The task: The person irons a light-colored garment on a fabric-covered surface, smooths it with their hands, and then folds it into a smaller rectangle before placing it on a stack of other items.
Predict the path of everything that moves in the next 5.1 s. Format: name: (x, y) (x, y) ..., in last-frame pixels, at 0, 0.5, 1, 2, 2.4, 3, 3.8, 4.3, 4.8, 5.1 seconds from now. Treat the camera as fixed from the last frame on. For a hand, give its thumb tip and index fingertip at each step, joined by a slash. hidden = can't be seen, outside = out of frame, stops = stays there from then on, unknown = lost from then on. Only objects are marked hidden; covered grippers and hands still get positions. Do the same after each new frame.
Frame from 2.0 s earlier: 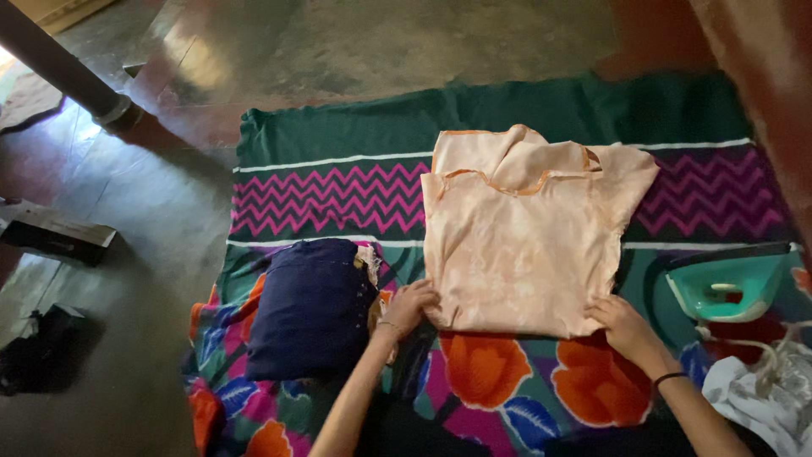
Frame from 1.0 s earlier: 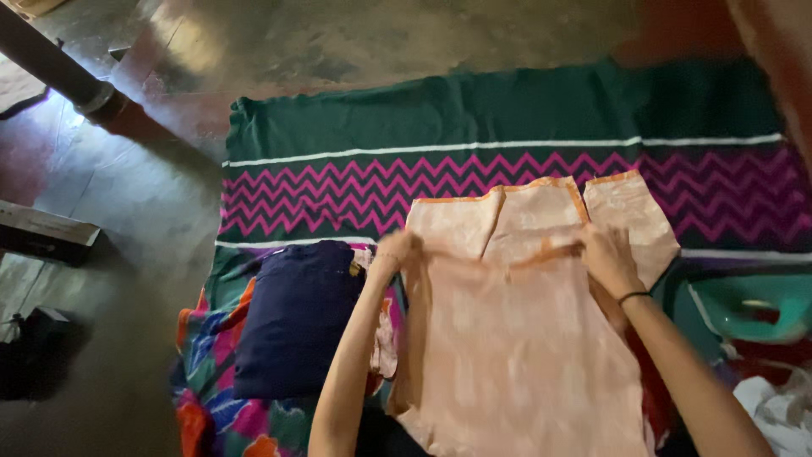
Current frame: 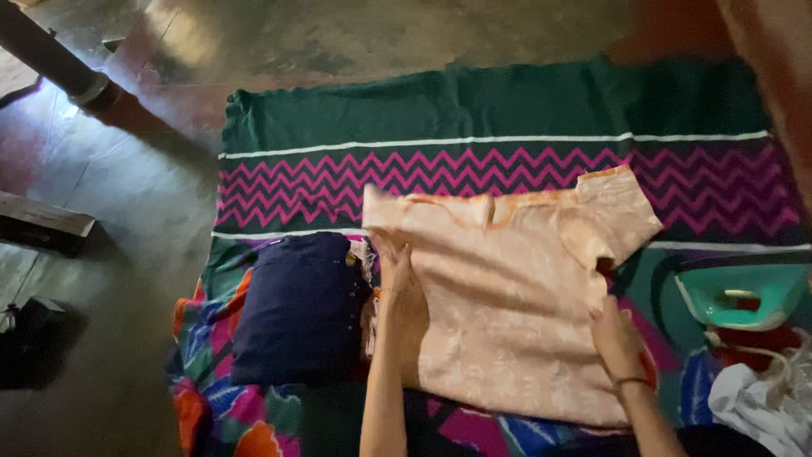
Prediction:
peach floral top with orange trim: (507, 305) (509, 313) (510, 315) (517, 304) (508, 307) (506, 302) (506, 297) (508, 302) (507, 297) (498, 291)
left hand: (411, 258)/(398, 239) (416, 216)/(415, 202) (410, 217)/(407, 211) (442, 220)/(416, 207) (370, 218)/(357, 245) (357, 212)/(361, 205) (457, 278)/(464, 249) (471, 247)/(465, 242) (441, 211)/(440, 208) (532, 261)/(536, 232)
right hand: (593, 310)/(607, 303) (563, 242)/(559, 225) (570, 214)/(568, 204) (608, 208)/(629, 202) (652, 206)/(663, 202) (664, 207)/(659, 203) (527, 265)/(532, 259) (569, 229)/(578, 230) (588, 213)/(590, 211) (550, 230)/(545, 223)

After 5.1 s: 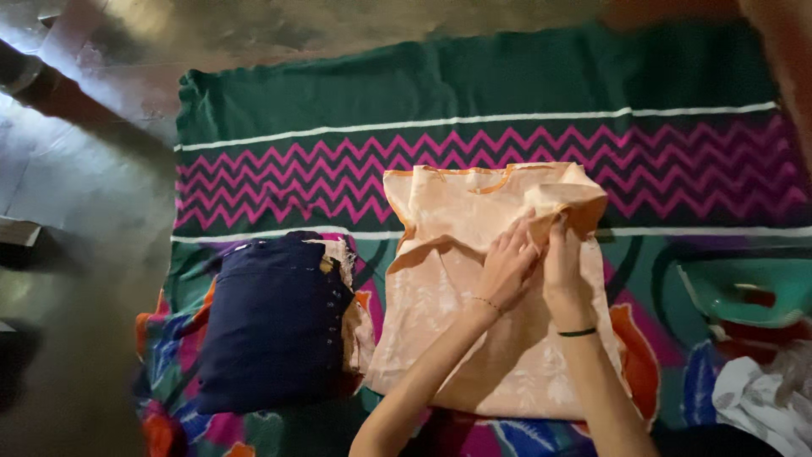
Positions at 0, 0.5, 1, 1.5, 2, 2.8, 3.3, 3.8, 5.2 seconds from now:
peach floral top with orange trim: (495, 289) (506, 295) (510, 295) (506, 288) (507, 283) (506, 259) (500, 261) (497, 273) (575, 216)
left hand: (532, 257)/(537, 226) (423, 211)/(427, 204) (413, 216)/(378, 211) (416, 230)/(393, 221) (442, 257)/(426, 232) (402, 208)/(388, 203) (428, 360)/(447, 321) (360, 347)/(367, 344) (567, 203)/(604, 194)
right hand: (552, 221)/(546, 213) (594, 226)/(605, 204) (624, 229)/(674, 228) (569, 241)/(582, 227) (564, 255)/(573, 232) (599, 205)/(624, 193) (588, 363)/(551, 327) (655, 340)/(649, 333) (663, 181)/(674, 162)

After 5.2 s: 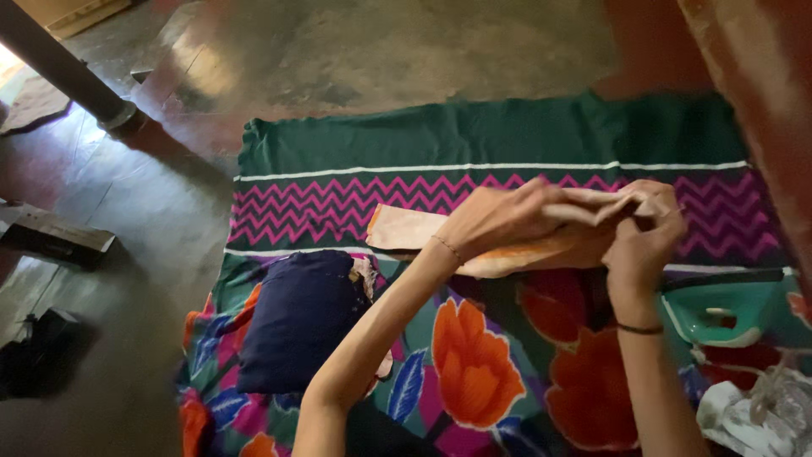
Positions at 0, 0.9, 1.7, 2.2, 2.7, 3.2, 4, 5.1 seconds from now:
peach floral top with orange trim: (552, 231) (606, 190) (513, 270) (514, 273) (455, 251) (497, 245) (523, 285) (518, 288)
left hand: (544, 217)/(568, 209) (505, 214)/(566, 202) (407, 306)/(401, 288) (407, 309)/(411, 306) (369, 214)/(387, 197) (431, 195)/(456, 179) (406, 286)/(410, 280) (520, 336)/(519, 298)
right hand: (618, 211)/(623, 196) (621, 184)/(627, 169) (531, 264)/(520, 257) (511, 291)/(504, 282) (519, 252)/(509, 239) (520, 302)/(515, 293) (599, 297)/(587, 292) (638, 342)/(629, 329)

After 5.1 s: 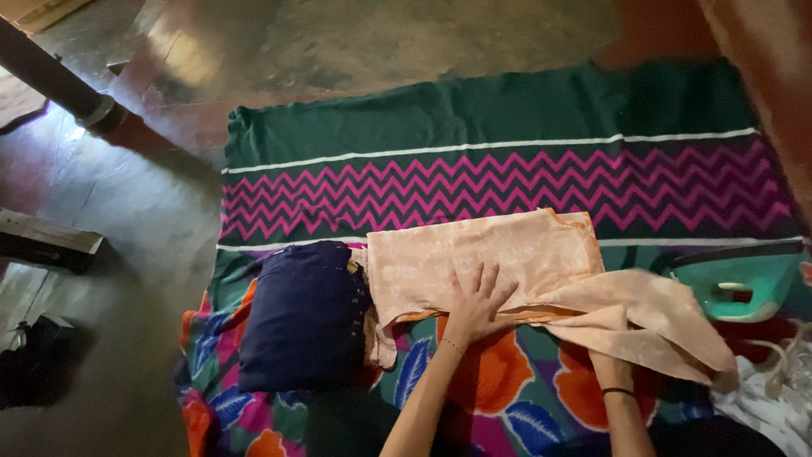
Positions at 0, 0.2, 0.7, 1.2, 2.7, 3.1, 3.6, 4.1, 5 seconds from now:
peach floral top with orange trim: (514, 269) (513, 268) (511, 272) (507, 274) (504, 276) (497, 274) (493, 273) (497, 271) (543, 286)
left hand: (518, 319)/(515, 281) (533, 319)/(531, 281) (605, 321)/(604, 312) (636, 338)/(625, 328) (441, 263)/(429, 256) (492, 250)/(474, 246) (440, 253)/(430, 247) (526, 298)/(514, 265) (423, 273)/(418, 278)
right hand: (638, 316)/(629, 304) (643, 317)/(634, 303) (656, 332)/(650, 316) (676, 337)/(672, 318) (626, 269)/(609, 262) (558, 272)/(560, 264) (569, 286)/(588, 280) (598, 282)/(606, 281) (490, 292)/(496, 260)

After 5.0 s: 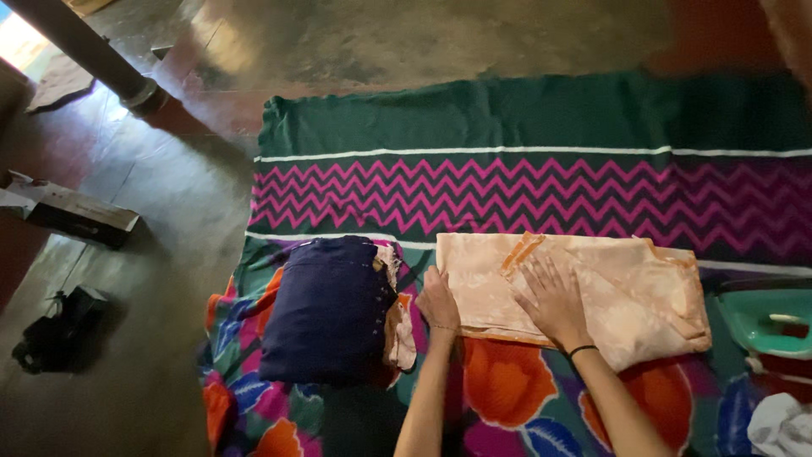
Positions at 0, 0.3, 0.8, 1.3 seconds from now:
left hand: (447, 274)/(441, 278) (511, 292)/(506, 263) (460, 273)/(432, 255) (462, 277)/(456, 246)
right hand: (515, 298)/(523, 264) (520, 289)/(521, 260) (566, 286)/(582, 257) (503, 283)/(526, 259)

